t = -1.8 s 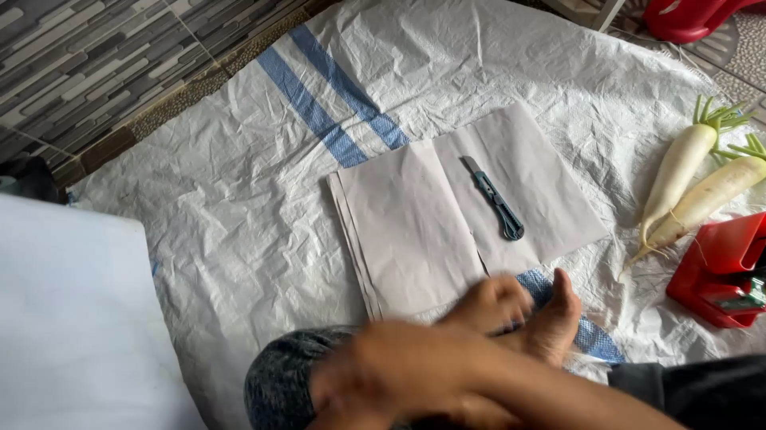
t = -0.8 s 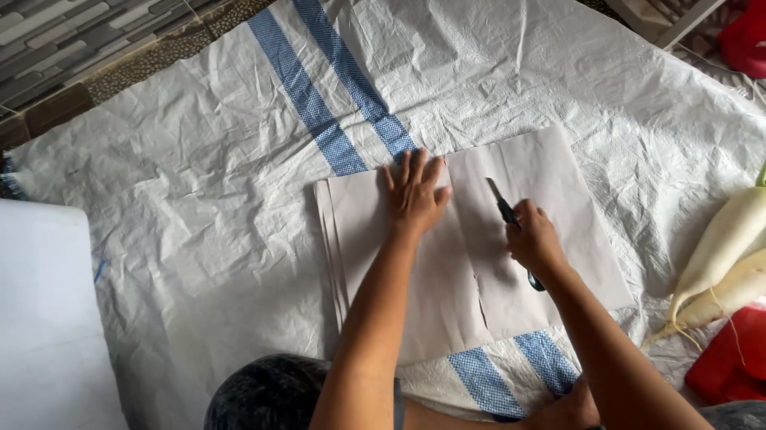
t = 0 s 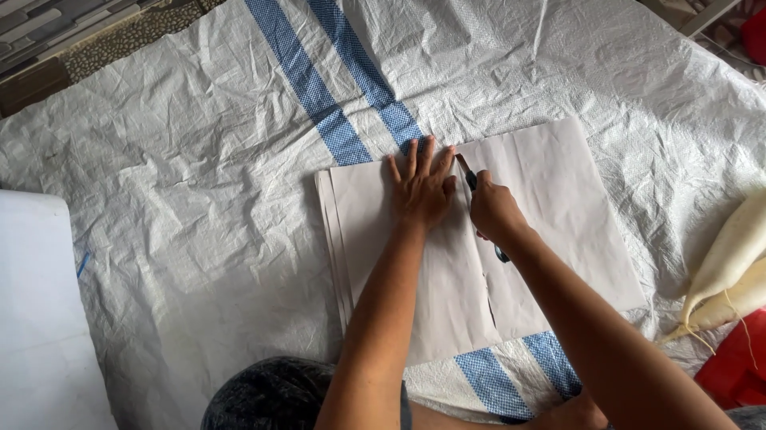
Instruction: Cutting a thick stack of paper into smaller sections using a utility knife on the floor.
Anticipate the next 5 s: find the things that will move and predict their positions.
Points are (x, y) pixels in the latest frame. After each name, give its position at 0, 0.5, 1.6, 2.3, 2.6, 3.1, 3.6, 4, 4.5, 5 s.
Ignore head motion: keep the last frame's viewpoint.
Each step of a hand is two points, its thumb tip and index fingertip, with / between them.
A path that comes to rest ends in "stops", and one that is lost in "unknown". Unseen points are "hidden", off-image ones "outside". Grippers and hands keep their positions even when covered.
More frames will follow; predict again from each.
teal utility knife: (482, 208) (475, 208) (485, 217) (481, 208) (480, 209) (485, 224) (485, 239) (488, 252) (493, 269) (497, 285)
right hand: (478, 195)/(479, 193) (474, 214)/(479, 179) (484, 208)/(488, 190) (481, 201)/(485, 178) (481, 205)/(484, 184) (489, 220)/(490, 195) (493, 235)/(495, 206) (496, 251)/(497, 219) (500, 268)/(502, 235) (501, 282)/(502, 251)

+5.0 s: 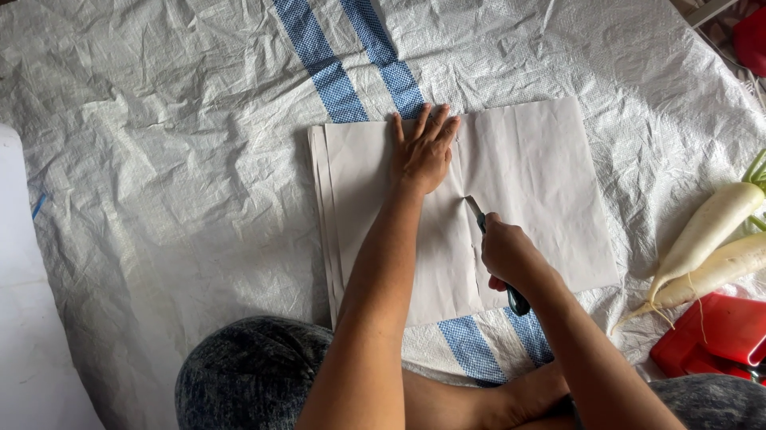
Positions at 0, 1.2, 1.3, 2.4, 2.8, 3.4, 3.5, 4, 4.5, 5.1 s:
teal utility knife: (496, 254) (501, 302) (501, 306) (479, 173) (478, 173) (504, 178) (530, 185) (603, 222) (649, 168) (674, 167)
stack of grey-white paper: (464, 213) (464, 213) (464, 213) (464, 213) (464, 213) (464, 213) (464, 213) (467, 209) (471, 161) (488, 163)
left hand: (447, 148)/(457, 119) (446, 149)/(456, 120) (445, 149)/(455, 121) (449, 147)/(452, 115) (449, 145)/(452, 114) (448, 147)/(446, 111) (442, 147)/(442, 109) (356, 184)/(338, 190) (347, 173)/(326, 173) (363, 189)/(346, 187)
right hand: (495, 254)/(497, 224) (495, 284)/(496, 270) (495, 288)/(496, 274) (471, 160)/(477, 152) (472, 169)/(479, 148) (492, 161)/(499, 156) (522, 172)/(527, 167) (578, 197)/(588, 202) (623, 168)/(626, 162) (642, 167)/(656, 163)

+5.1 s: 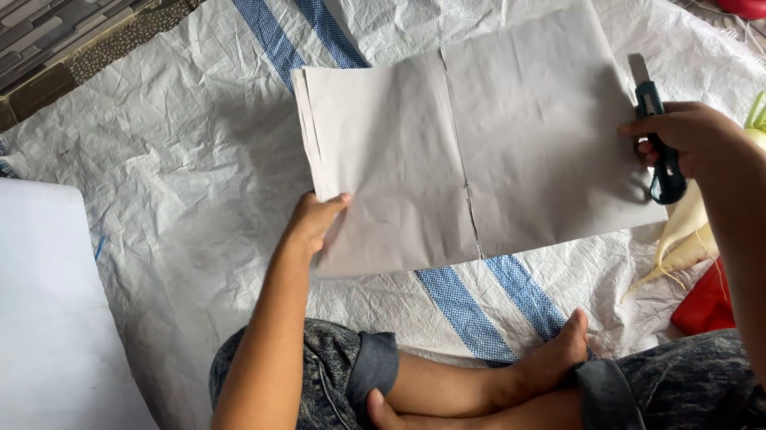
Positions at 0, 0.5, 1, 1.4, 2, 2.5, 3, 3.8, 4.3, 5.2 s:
teal utility knife: (653, 129) (630, 161) (640, 169) outside (669, 170) (602, 206) (605, 198) (499, 199) (470, 202) (459, 204)
stack of grey-white paper: (461, 155) (458, 178) (454, 174) (568, 210) (459, 205) (446, 201) (443, 195) (445, 188) stops
left hand: (350, 196)/(339, 198) (438, 271)/(430, 189) (429, 238)/(433, 231) (392, 249)/(432, 229) (384, 80)/(396, 35) (330, 180)/(289, 196) (339, 198)/(301, 174) (478, 201)/(449, 162) (437, 164)/(434, 131) (433, 165)/(432, 133)
right hand: (621, 134)/(635, 128) (602, 161)/(617, 156) (610, 153)/(642, 165) (744, 151)/outside (638, 142)/(642, 133) (572, 180)/(582, 182) (574, 179)/(585, 174) (490, 186)/(484, 178) (467, 201)/(463, 168) (457, 201)/(447, 167)

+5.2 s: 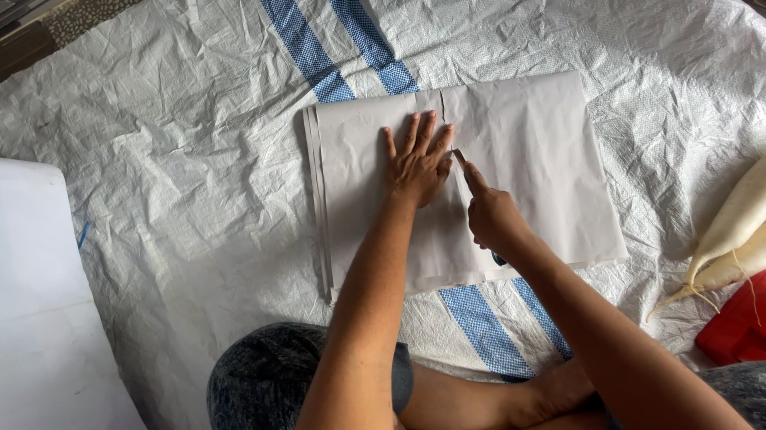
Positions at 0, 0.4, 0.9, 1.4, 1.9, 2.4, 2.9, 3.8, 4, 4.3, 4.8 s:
teal utility knife: (479, 207) (475, 209) (480, 204) (480, 205) (482, 216) (483, 225) (486, 238) (495, 267) (497, 273) (502, 290) (509, 316)
left hand: (450, 160)/(450, 125) (450, 159)/(452, 124) (451, 149)/(451, 124) (450, 147)/(450, 126) (450, 148)/(451, 125) (461, 149)/(451, 125) stops
right hand: (477, 203)/(467, 164) (472, 200)/(475, 181) (471, 191)/(476, 192) (477, 198)/(477, 195) (482, 212)/(481, 205) (486, 223)/(484, 216) (487, 234)/(488, 226) (492, 259)/(495, 254) (491, 263)/(497, 262) (494, 292)/(500, 276) (500, 305)/(507, 297)

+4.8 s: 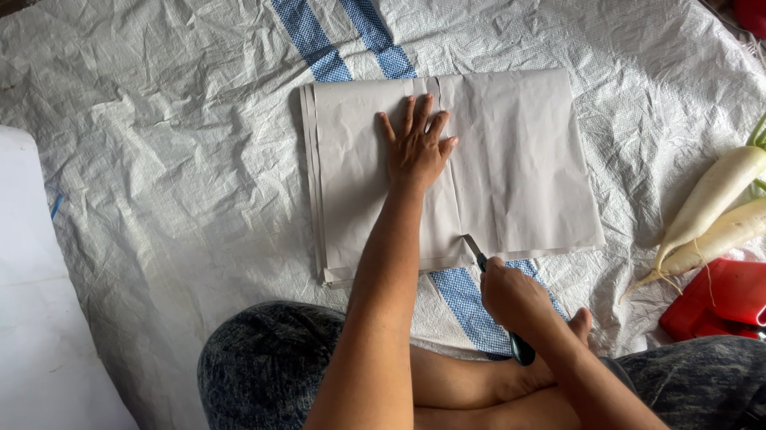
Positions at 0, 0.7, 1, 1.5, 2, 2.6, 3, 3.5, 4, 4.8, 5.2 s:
teal utility knife: (497, 299) (509, 326) (511, 329) (517, 339) (655, 214) (692, 196) stops
stack of grey-white paper: (449, 173) (449, 173) (449, 173) (449, 173) (449, 173) (461, 172) (467, 170) (466, 166) (538, 99) (491, 189) (497, 181)
left hand: (457, 138)/(445, 115) (455, 139)/(446, 113) (455, 139)/(446, 113) (453, 140)/(446, 114) (382, 115)/(357, 90) (366, 163)/(339, 158) (348, 159)/(340, 153) (472, 266)/(470, 187) (461, 128)/(468, 124) (411, 159)/(383, 116) (536, 121)/(585, 124)
right hand: (489, 288)/(494, 281) (491, 302)/(499, 309) (491, 304)/(501, 309) (494, 316)/(503, 320) (629, 206)/(636, 209) (569, 162)/(574, 171) (608, 156)/(598, 154) (598, 166)/(591, 165) (726, 74)/(664, 74) (570, 148)/(559, 142) (562, 167)/(533, 176)

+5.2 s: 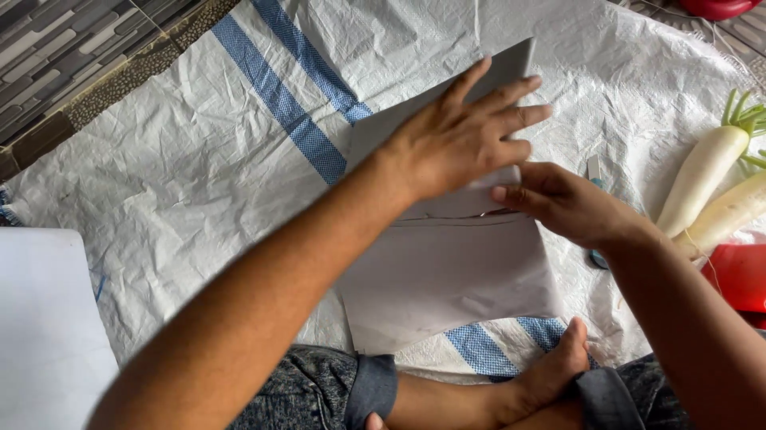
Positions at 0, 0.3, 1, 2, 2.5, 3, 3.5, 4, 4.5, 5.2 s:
stack of grey-white paper: (449, 215) (434, 210) (448, 181) (432, 202) (444, 204) (449, 163) (408, 176) (432, 177) (475, 165) (468, 167)
left hand: (472, 157)/(515, 152) (408, 84)/(410, 108) (398, 249)/(404, 236) (353, 205)/(324, 187) (343, 231)/(330, 241) (346, 247)/(344, 238) (445, 286)/(436, 280) (507, 265)/(521, 258) (406, 252)/(409, 247) (343, 128)/(304, 125)
right hand: (495, 196)/(477, 207) (510, 222)/(532, 234) (507, 233)/(488, 227) (539, 244)/(530, 210) (575, 212)/(579, 208) (534, 185)/(544, 162) (520, 123)/(553, 100) (556, 240)/(537, 241) (582, 210)/(566, 218) (561, 236)/(581, 232)

